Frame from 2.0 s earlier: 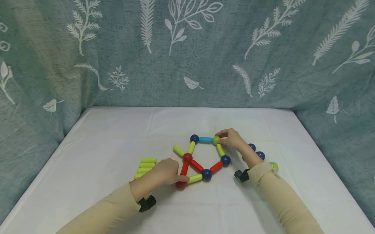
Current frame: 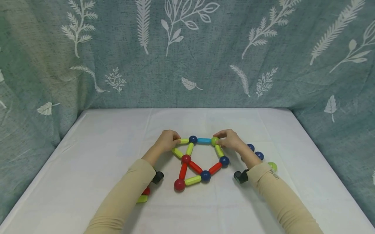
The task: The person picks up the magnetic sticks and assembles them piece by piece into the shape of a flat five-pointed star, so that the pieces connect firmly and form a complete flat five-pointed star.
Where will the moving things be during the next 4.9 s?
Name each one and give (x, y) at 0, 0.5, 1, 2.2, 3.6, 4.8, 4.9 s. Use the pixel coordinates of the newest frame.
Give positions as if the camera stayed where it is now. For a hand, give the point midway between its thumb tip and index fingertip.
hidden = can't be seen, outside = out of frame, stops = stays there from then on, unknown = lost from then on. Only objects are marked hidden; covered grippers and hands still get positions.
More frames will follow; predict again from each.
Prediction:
lime green magnetic stick: (182, 141) (183, 142) (206, 138) stops
dark blue magnetic ball: (250, 148) (250, 148) (250, 148) (250, 148) (249, 148) (211, 130) (207, 129)
left hand: (174, 140) (176, 143) (174, 180) (162, 149) stops
right hand: (207, 139) (207, 139) (207, 139) (212, 166) (239, 144) (202, 128) (199, 127)

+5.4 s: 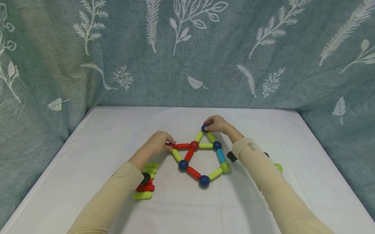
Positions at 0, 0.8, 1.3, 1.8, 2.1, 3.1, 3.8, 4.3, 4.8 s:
dark blue magnetic ball: (205, 129) (204, 129) (204, 129) (204, 130) (173, 144) stops
left hand: (167, 146) (167, 146) (167, 146) (167, 146) (168, 146) (166, 166) (178, 184) (148, 162) (142, 163)
right hand: (197, 127) (197, 128) (197, 128) (197, 128) (206, 135) (216, 149) (210, 138) stops

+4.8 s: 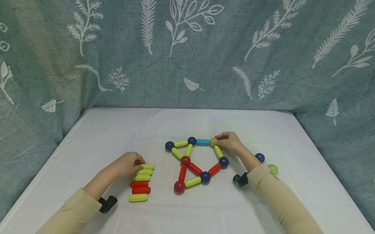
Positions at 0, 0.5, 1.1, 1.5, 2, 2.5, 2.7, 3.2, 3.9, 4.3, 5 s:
dark blue magnetic ball: (169, 146) (169, 146) (169, 146) (169, 146) (169, 146) (169, 146) (169, 146) (170, 146) (166, 153) (167, 169) (174, 182)
lime green magnetic stick: (146, 167) (166, 139) (197, 130) (199, 132) (177, 147) stops
left hand: (138, 166) (158, 139) (188, 133) (188, 135) (180, 138) (166, 143) (166, 144) (166, 144) (162, 151) (163, 166) (169, 179)
right hand: (207, 139) (207, 139) (207, 139) (207, 139) (207, 140) (207, 140) (207, 140) (212, 150) (214, 153) (212, 144) (208, 140)

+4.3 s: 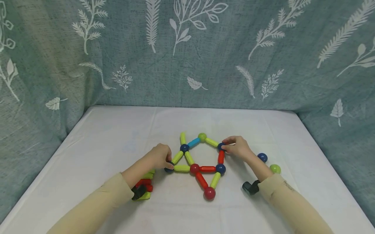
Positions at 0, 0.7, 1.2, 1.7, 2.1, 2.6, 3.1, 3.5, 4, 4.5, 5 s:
dark blue magnetic ball: (169, 168) (177, 181) (177, 180) (177, 180) (177, 180) (177, 180) (177, 180) (177, 180) (177, 180) (170, 170) (169, 155)
lime green magnetic stick: (151, 172) (151, 172) (151, 172) (149, 170) (159, 153) (183, 136) (186, 138) (186, 138) (211, 138) stops
left hand: (165, 164) (172, 177) (143, 167) (138, 169) (150, 152) (174, 135) (176, 136) (176, 136) (177, 167) (168, 167) (167, 153)
right hand: (214, 144) (210, 139) (210, 139) (210, 139) (210, 139) (210, 139) (210, 139) (210, 139) (210, 139) (214, 144) (219, 160)

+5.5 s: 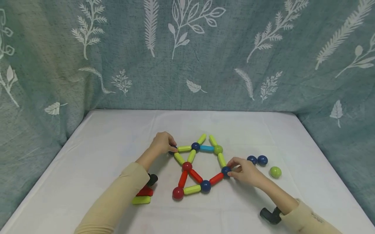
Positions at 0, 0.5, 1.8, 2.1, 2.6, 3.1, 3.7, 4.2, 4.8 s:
lime green magnetic ball: (275, 172) (275, 172) (267, 156) (236, 142) (209, 130) (205, 133) (171, 144) stops
right hand: (219, 169) (249, 159) (254, 153) (226, 140) (201, 129) (196, 132) (204, 142) (220, 167) (218, 163)

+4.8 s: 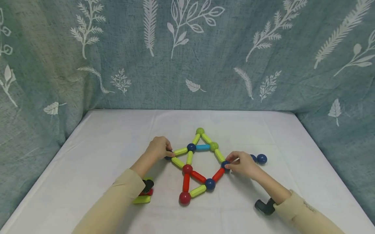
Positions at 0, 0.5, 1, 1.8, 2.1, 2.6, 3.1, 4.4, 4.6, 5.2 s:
dark blue magnetic ball: (168, 155) (166, 165) (172, 181) (177, 185) stops
lime green magnetic ball: (200, 132) (200, 132) (200, 132) (200, 132) (200, 132) (200, 132) (200, 132) (200, 132) (200, 132) (170, 143)
lime green magnetic stick: (149, 179) (149, 179) (149, 179) (149, 179) (145, 180) (148, 171) (185, 132) (197, 134) stops
left hand: (166, 153) (163, 162) (169, 178) (140, 176) (137, 180) (141, 170) (176, 133) (179, 133) (168, 139) (165, 141)
right hand: (217, 162) (214, 152) (210, 143) (207, 140) (207, 140) (207, 140) (207, 140) (207, 141) (208, 140) (209, 145)

